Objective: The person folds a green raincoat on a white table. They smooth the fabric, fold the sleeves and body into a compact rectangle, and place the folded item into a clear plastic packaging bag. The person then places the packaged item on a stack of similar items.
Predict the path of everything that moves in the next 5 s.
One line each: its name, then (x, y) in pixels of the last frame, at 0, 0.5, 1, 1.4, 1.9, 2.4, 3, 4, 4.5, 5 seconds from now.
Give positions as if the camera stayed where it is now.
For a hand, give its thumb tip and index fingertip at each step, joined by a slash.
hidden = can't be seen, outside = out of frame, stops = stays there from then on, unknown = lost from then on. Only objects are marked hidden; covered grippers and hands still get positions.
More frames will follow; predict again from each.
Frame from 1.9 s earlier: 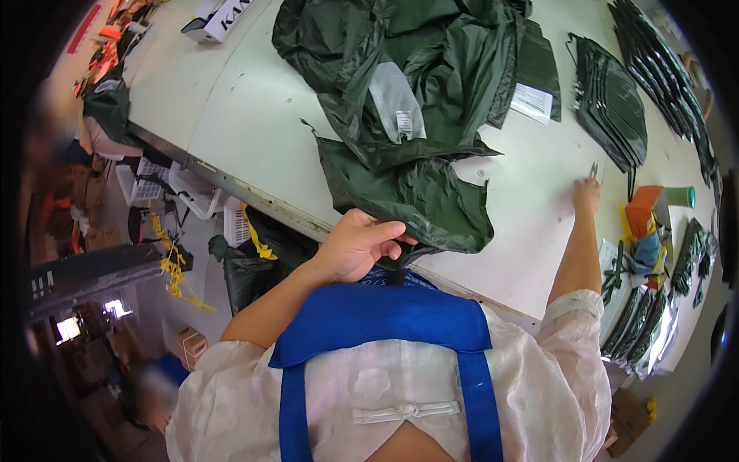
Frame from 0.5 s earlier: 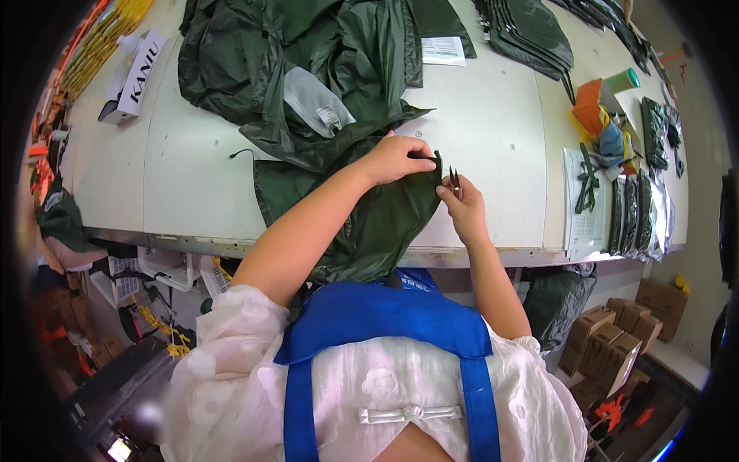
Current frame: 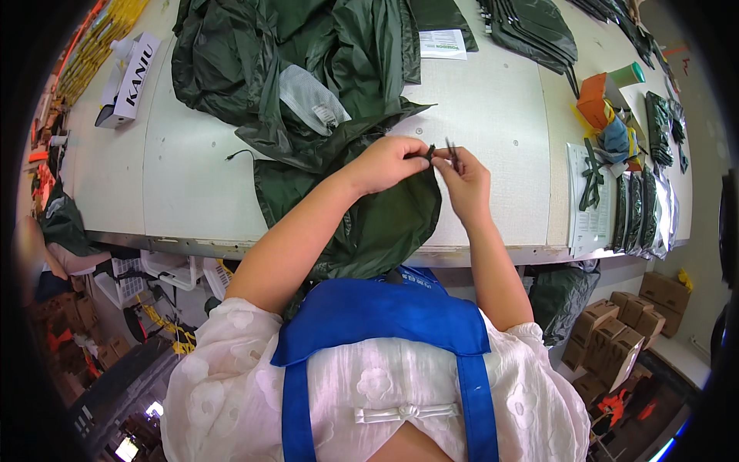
dark green raincoat: (318, 102) (315, 102) (317, 101) (310, 105) (306, 124) (307, 116) (323, 119) (338, 142) (333, 142) (324, 131)
orange-handled thread snips: (454, 158) (451, 171) (461, 168) (468, 153) (516, 182) stops
left hand: (425, 166)/(428, 161) (427, 164)/(433, 154) (420, 165)/(432, 152) (414, 164)/(426, 146) (259, 232)/(272, 212) (284, 226)/(276, 231) (285, 223)/(277, 223) (333, 251)/(327, 241) (296, 243)/(269, 231) (318, 260)/(300, 238)
right hand: (435, 162)/(438, 156) (438, 170)/(440, 161) (452, 175)/(461, 160) (458, 159)/(466, 149) (452, 218)/(428, 192) (435, 175)/(435, 151) (413, 248)/(398, 232) (452, 169)/(467, 154) (393, 253)/(380, 233) (354, 154)/(350, 135)

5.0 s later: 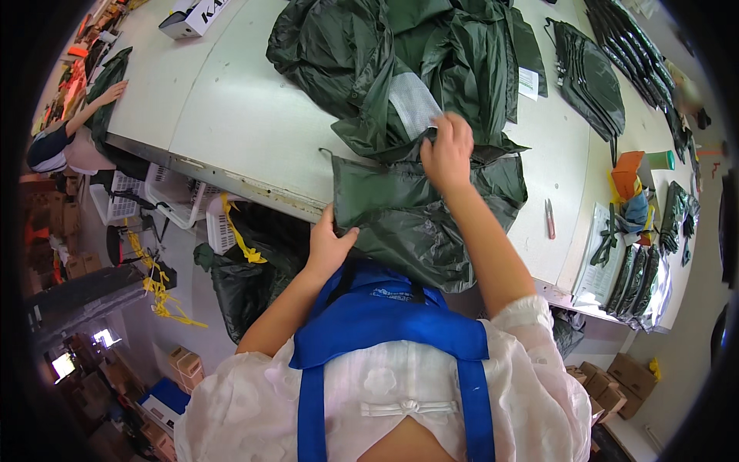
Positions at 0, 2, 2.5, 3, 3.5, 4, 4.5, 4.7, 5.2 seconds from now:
dark green raincoat: (410, 110) (414, 88) (409, 80) (405, 71) (405, 62) (403, 62) (404, 61) (399, 63) (397, 68)
left hand: (354, 229)/(343, 202) (420, 216)/(433, 189) (424, 238)/(426, 226) (416, 209)/(410, 207) (419, 188)/(419, 184) (415, 198)/(419, 180) (405, 172)/(408, 161) (406, 168)/(410, 155) (394, 180)/(392, 168)
right hand: (427, 142)/(434, 123) (458, 221)/(461, 210) (450, 211)/(468, 198) (436, 224)/(434, 209) (452, 181)/(451, 168) (449, 195)/(451, 173) (453, 168)/(458, 166) (455, 173)/(459, 165) (453, 182)/(460, 180)

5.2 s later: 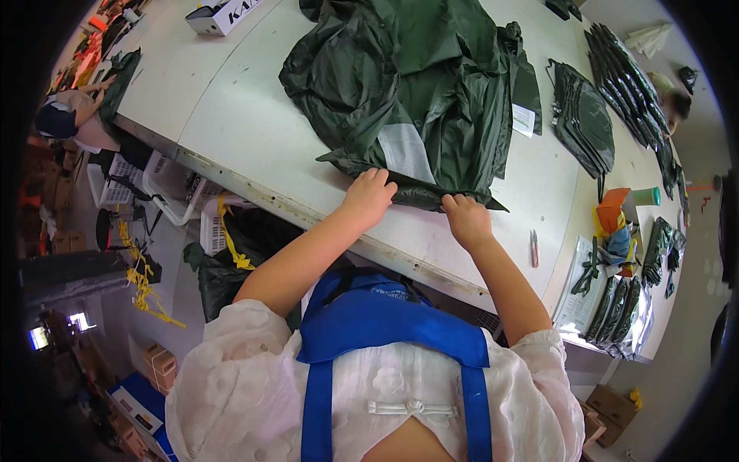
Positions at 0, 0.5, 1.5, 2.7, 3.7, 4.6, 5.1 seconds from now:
dark green raincoat: (404, 98) (399, 107) (400, 113) (401, 122) (419, 114) (398, 107) (407, 113)
left hand: (390, 202)/(389, 190) (385, 208)/(385, 198) (433, 227)/(430, 222) (362, 223)/(360, 217) (357, 144)/(347, 135) (344, 207)/(353, 180) (349, 182)/(366, 163)
right hand: (444, 209)/(451, 206) (445, 215)/(445, 213) (460, 224)/(456, 210) (473, 250)/(475, 244) (405, 192)/(416, 176) (398, 183)/(408, 169) (410, 209)/(408, 200)

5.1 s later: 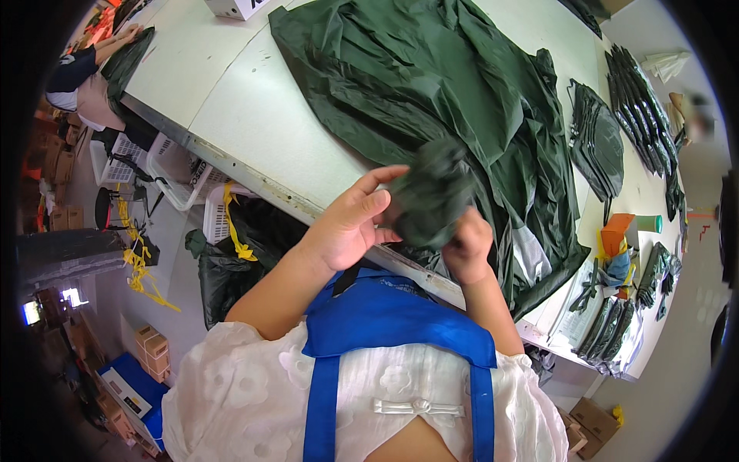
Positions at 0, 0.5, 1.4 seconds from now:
left hand: (391, 202)/(405, 180) (397, 231)/(407, 225) (253, 137)/(254, 125)
right hand: (438, 227)/(439, 219) (425, 231)/(427, 211) (446, 201)/(451, 190)

